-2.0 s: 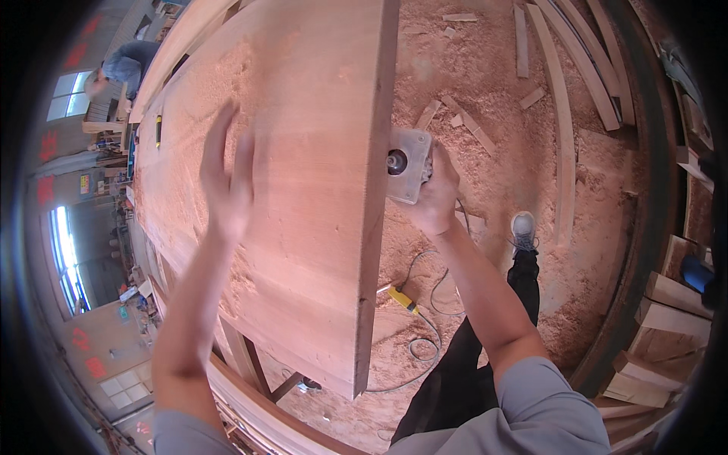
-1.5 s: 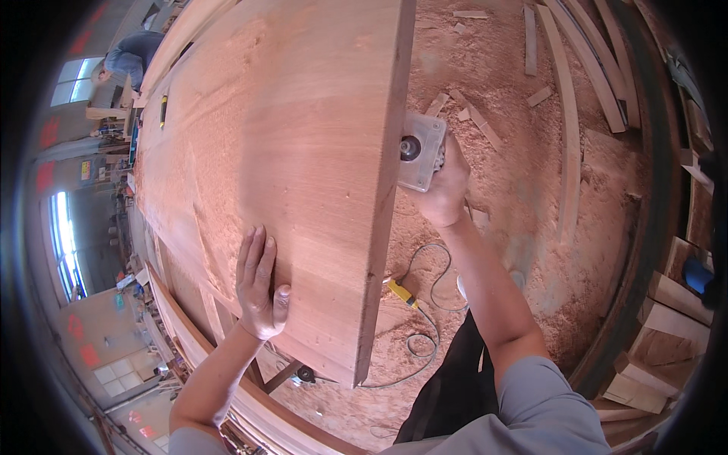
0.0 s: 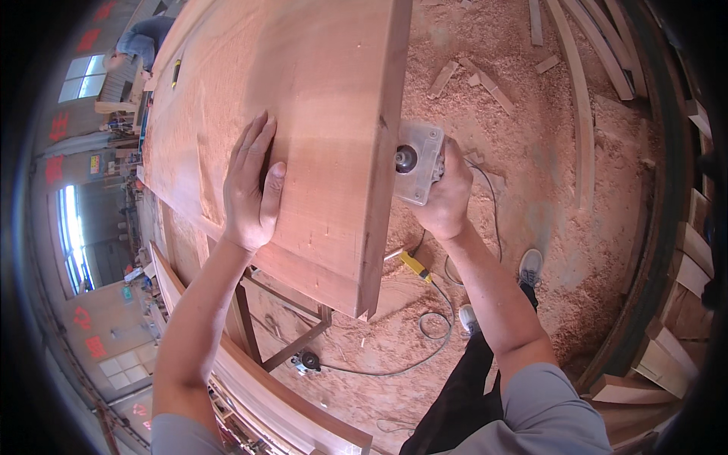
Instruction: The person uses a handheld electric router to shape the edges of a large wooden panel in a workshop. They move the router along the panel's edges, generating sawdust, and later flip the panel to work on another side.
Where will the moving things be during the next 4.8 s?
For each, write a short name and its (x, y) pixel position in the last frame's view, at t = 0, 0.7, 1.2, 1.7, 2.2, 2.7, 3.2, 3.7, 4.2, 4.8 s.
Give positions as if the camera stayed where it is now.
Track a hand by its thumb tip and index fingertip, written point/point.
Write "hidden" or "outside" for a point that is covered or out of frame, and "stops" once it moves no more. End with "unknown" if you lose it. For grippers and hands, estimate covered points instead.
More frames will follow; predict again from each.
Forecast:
purple handheld trim router: (420, 163) (406, 253) (397, 294) (392, 312) (388, 329) (418, 408) outside outside outside outside
left hand: (280, 161)/(269, 122) (280, 189)/(268, 151) (279, 200)/(268, 161) (280, 206)/(269, 168) (284, 210)/(270, 171) (245, 242)/(221, 207) outside outside outside outside
right hand: (386, 174)/(419, 139) (379, 257)/(403, 232) (374, 296)/(397, 274) (373, 311)/(392, 290) (373, 325)/(389, 313) (404, 412)/(423, 395) outside outside outside outside

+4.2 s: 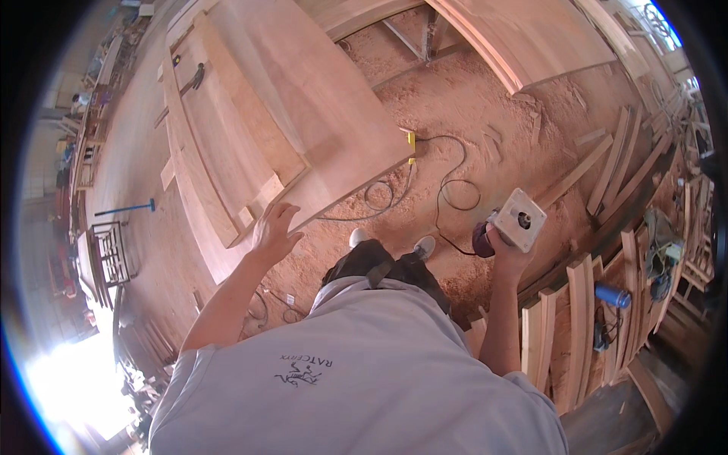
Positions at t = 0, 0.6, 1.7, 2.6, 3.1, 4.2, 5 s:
purple handheld trim router: (511, 225) (368, 265) (398, 172) (419, 155) (428, 151) (413, 159) (375, 183)
left hand: (300, 236)/(298, 210) (291, 211)/(303, 197) (384, 117)/(388, 101) (389, 114)/(394, 99) (390, 115)/(395, 100) (386, 116)/(391, 101) (376, 122)/(380, 106)
right hand: (492, 224)/(516, 214) (351, 257)/(375, 257) (385, 172)/(408, 169) (407, 152)/(428, 153) (414, 150)/(435, 150) (399, 158)/(420, 157) (360, 180)/(383, 180)

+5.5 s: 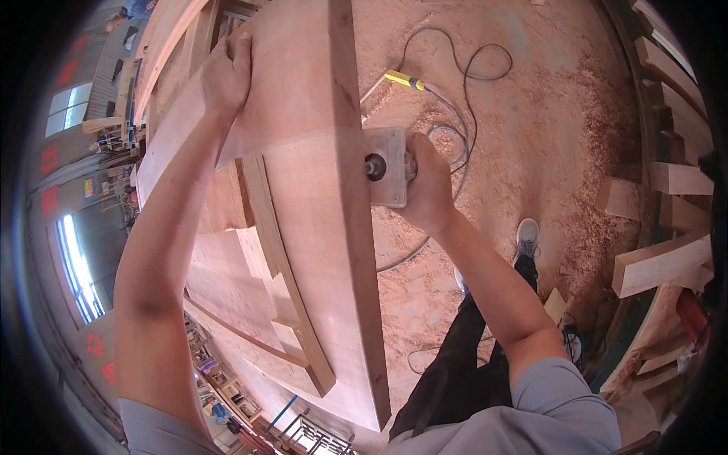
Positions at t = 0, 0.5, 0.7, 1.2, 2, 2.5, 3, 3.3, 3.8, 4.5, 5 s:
purple handheld trim router: (389, 167) (401, 252) (392, 271) (392, 270) (400, 301) (405, 345) (404, 373) (403, 388) (404, 409) (406, 423) (405, 427)
left hand: (245, 35)/(231, 37) (250, 43)/(225, 9) (237, 69)/(228, 48) (297, 402)/(271, 368) (320, 406)/(294, 364) (330, 412)/(301, 373) (328, 411)/(305, 377) (329, 414)/(308, 384) (331, 421)/(313, 395) stops
right hand: (366, 186)/(388, 141) (382, 259)/(397, 225) (374, 282)/(390, 252) (373, 287)/(393, 252) (383, 316)/(401, 282) (391, 350)/(407, 333) (395, 375)/(405, 365) (395, 388)/(406, 379) (397, 408)/(406, 402) (401, 420)/(407, 416) (401, 423)/(406, 420)

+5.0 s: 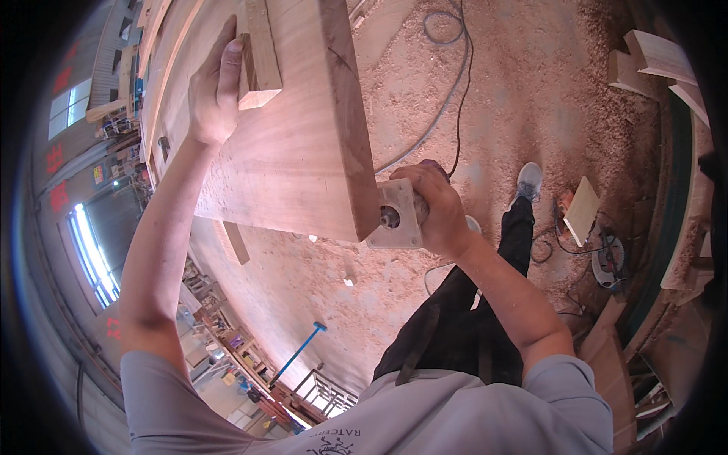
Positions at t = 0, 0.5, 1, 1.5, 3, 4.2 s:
purple handheld trim router: (399, 214) (432, 322) outside outside hidden hidden
black power cord: (464, 100) (464, 100) (464, 100) (464, 100) (549, 322) (592, 350)
left hand: (231, 41)/(230, 21) (193, 86)/(192, 60) (318, 350)/(324, 333) (315, 327)/(327, 319) outside unknown
right hand: (394, 214)/(397, 180) (419, 329)/(440, 302) outside outside unknown

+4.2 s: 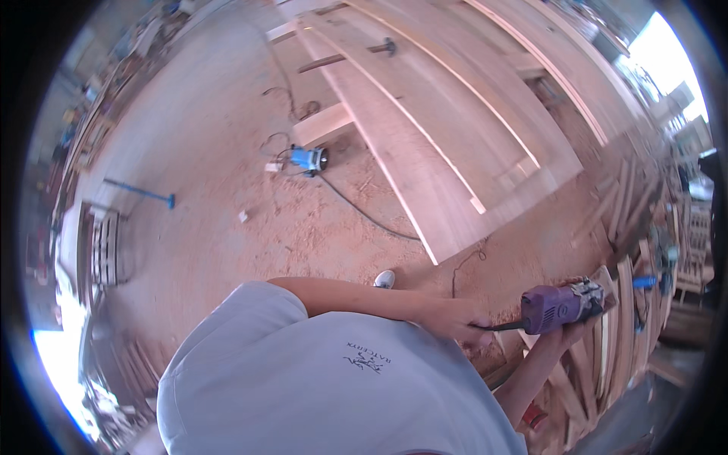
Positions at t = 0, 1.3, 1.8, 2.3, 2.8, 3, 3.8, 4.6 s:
purple handheld trim router: (562, 305) (392, 127) (363, 128) (389, 99) (308, 135) (284, 178) (593, 362) (648, 367)
black power cord: (491, 328) (231, 229) (188, 241) (130, 260) (300, 27) (344, 88) (522, 269) (557, 317)
yellow power strip: hidden (247, 195) (212, 183) (168, 168) (87, 188) (334, 233) (334, 233) hidden
left hand: (482, 342)/(480, 332) (110, 211)/(119, 215) unknown
right hand: (600, 310)/(592, 283) (409, 103)/(411, 90) (371, 101)/(381, 87) (412, 80)/(415, 67) (340, 103)/(335, 83) (316, 139)/(310, 109) (608, 363)/(609, 332) (660, 381)/(658, 369)

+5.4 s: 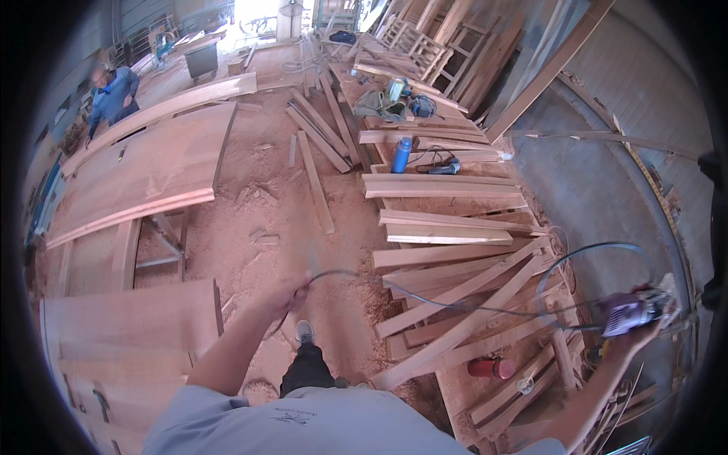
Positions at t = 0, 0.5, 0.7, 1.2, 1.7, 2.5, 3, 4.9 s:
purple handheld trim router: (638, 309) (415, 207) (371, 159) (371, 89) (412, 66) (388, 45) (379, 30) (396, 49)
black power cord: (478, 307) (330, 199) (335, 158) (343, 98) (345, 81) (353, 51) (363, 40) (388, 53)
left hand: (310, 278)/(310, 291) (316, 122)/(326, 125) (321, 110)/(327, 116) (331, 85)/(333, 88) (299, 84)/(297, 88) (329, 57)/(329, 60) (336, 54)/(337, 56) (365, 56)/(365, 58)
right hand: (665, 306)/(660, 288) (411, 155)/(406, 153) (366, 115)/(363, 118) (370, 54)/(366, 60) (381, 28)/(381, 31) (379, 26)/(384, 28) (374, 21)/(376, 22) (376, 82)/(378, 86)

